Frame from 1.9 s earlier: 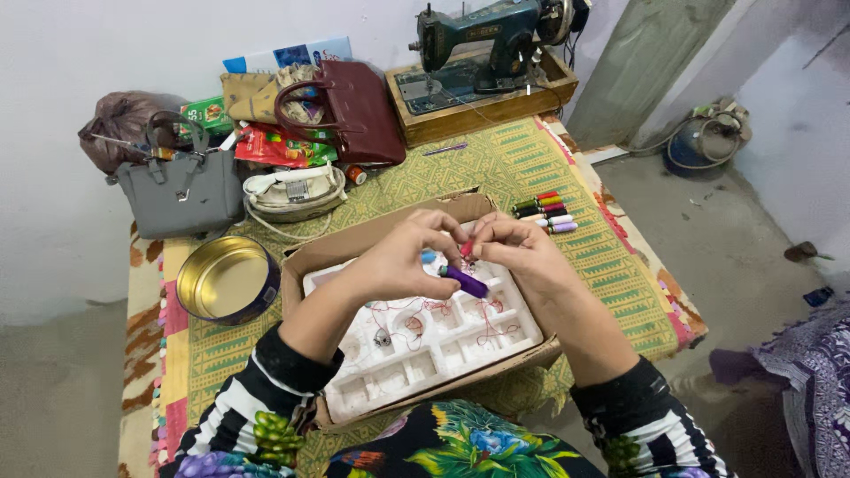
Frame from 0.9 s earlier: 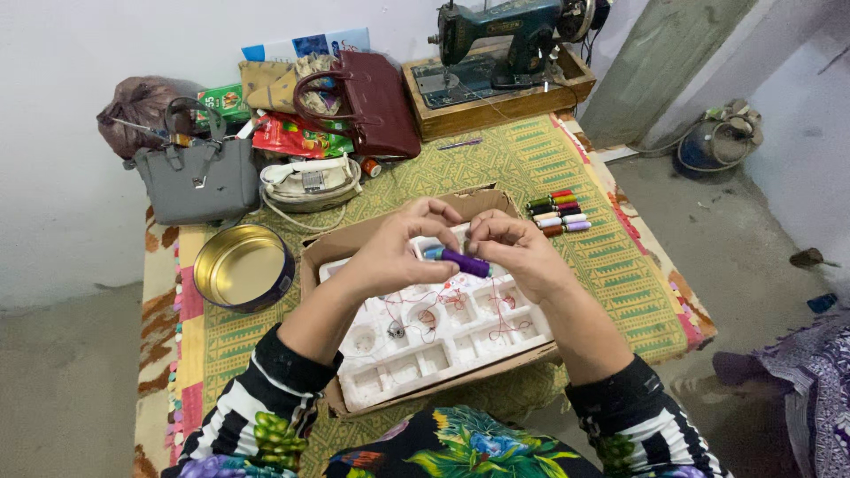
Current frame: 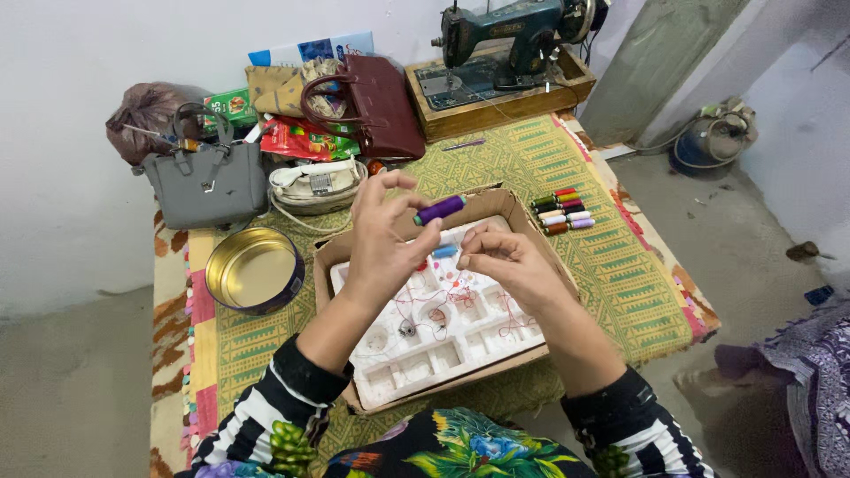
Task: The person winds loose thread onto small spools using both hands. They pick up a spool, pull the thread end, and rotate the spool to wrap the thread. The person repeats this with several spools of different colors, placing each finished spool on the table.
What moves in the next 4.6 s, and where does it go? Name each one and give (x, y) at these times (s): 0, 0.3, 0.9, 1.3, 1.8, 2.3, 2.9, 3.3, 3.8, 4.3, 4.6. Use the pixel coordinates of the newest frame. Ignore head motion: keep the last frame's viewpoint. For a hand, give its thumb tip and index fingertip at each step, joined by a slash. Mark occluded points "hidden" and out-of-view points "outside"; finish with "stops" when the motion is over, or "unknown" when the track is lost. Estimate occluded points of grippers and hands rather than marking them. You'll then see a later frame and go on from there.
purple thread spool: (440, 210) (403, 184) (405, 192) (443, 217) (462, 256) (452, 235) (462, 267) (448, 245) (458, 256) (441, 260) (439, 237)
left hand: (437, 225)/(425, 211) (402, 203)/(390, 191) (400, 210)/(389, 196) (436, 235)/(428, 217) (449, 268)/(448, 254) (446, 250)/(435, 243) (451, 281)/(450, 266) (440, 258)/(430, 252) (448, 268)/(443, 255) (438, 276)/(426, 263) (434, 251)/(421, 241)
right hand: (467, 265)/(464, 264) (471, 292)/(470, 291) (516, 298)/(517, 263) (444, 250)/(432, 230) (477, 245)/(468, 242) (467, 255)/(472, 254) (469, 254)/(465, 252) (467, 256)/(470, 255) (460, 270)/(465, 267) (463, 250)/(466, 251) (455, 279)/(453, 272)

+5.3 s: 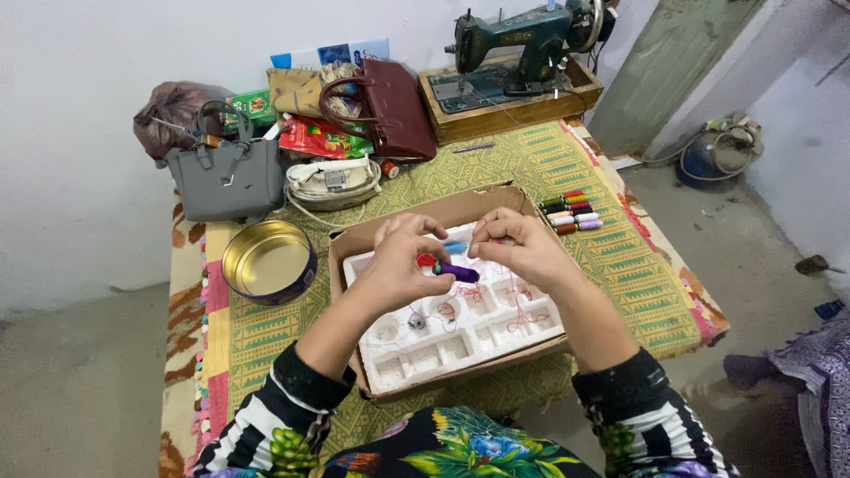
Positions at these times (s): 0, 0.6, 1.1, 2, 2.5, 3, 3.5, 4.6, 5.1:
purple thread spool: (458, 272) (447, 237) (460, 276) (461, 256) (448, 255) (460, 236) (461, 245) (500, 241) (576, 217)
left hand: (449, 285)/(443, 271) (441, 248)/(434, 238) (450, 288)/(446, 274) (450, 266)/(446, 258) (446, 267)/(437, 258) (443, 245)/(445, 247) (447, 252)/(447, 254) (473, 248)/(470, 230) (587, 260)/(556, 214)
right hand: (477, 252)/(475, 252) (459, 289)/(457, 282) (470, 251)/(467, 248) (469, 271)/(462, 265) (463, 254)/(466, 248) (458, 260)/(459, 252) (480, 265)/(488, 222) (522, 249)/(521, 236) (610, 247)/(605, 200)

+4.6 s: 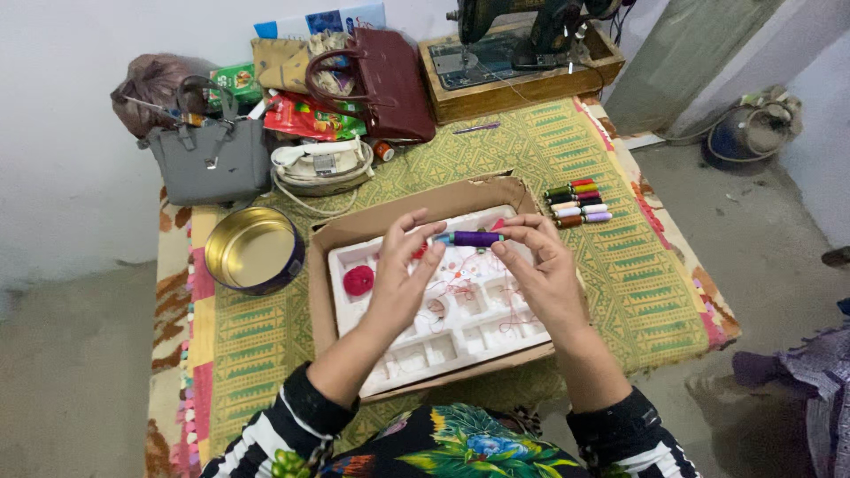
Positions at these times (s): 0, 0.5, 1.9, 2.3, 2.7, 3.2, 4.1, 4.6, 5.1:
purple thread spool: (474, 239) (550, 218) (598, 228) stops
left hand: (440, 249)/(441, 228) (571, 260)/(541, 209) (626, 251)/(597, 220) (631, 245)/(599, 218) (633, 241)/(600, 213) (648, 238)/(617, 204) (610, 224)/(594, 177) (521, 230)/(510, 184) (459, 248)/(450, 201)
right hand: (496, 251)/(495, 236) (598, 246)/(595, 196) (632, 248)/(640, 216) (624, 246)/(640, 213) (624, 245)/(642, 210) (638, 241)/(655, 201) (614, 224)/(632, 176) (551, 227)/(565, 179) (511, 233)/(500, 195)

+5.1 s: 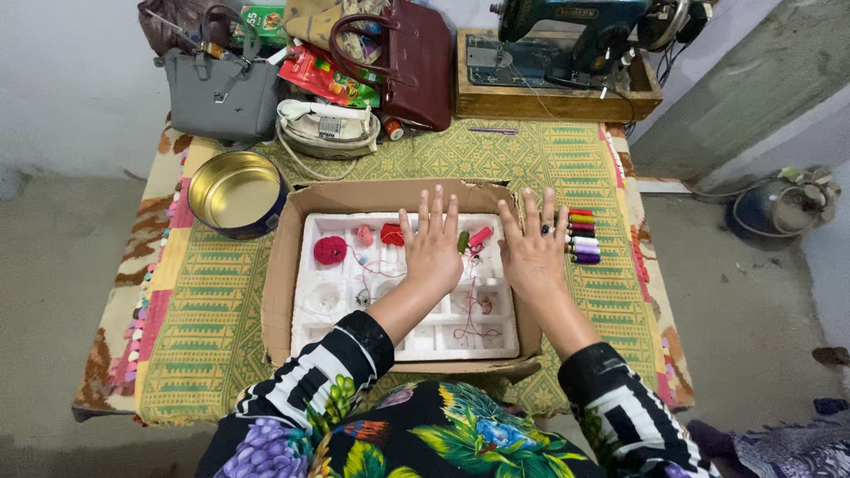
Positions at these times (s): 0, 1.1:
left hand: (447, 244)/(450, 196) (412, 246)/(408, 200)
right hand: (502, 244)/(502, 202) (479, 232)/(480, 225)

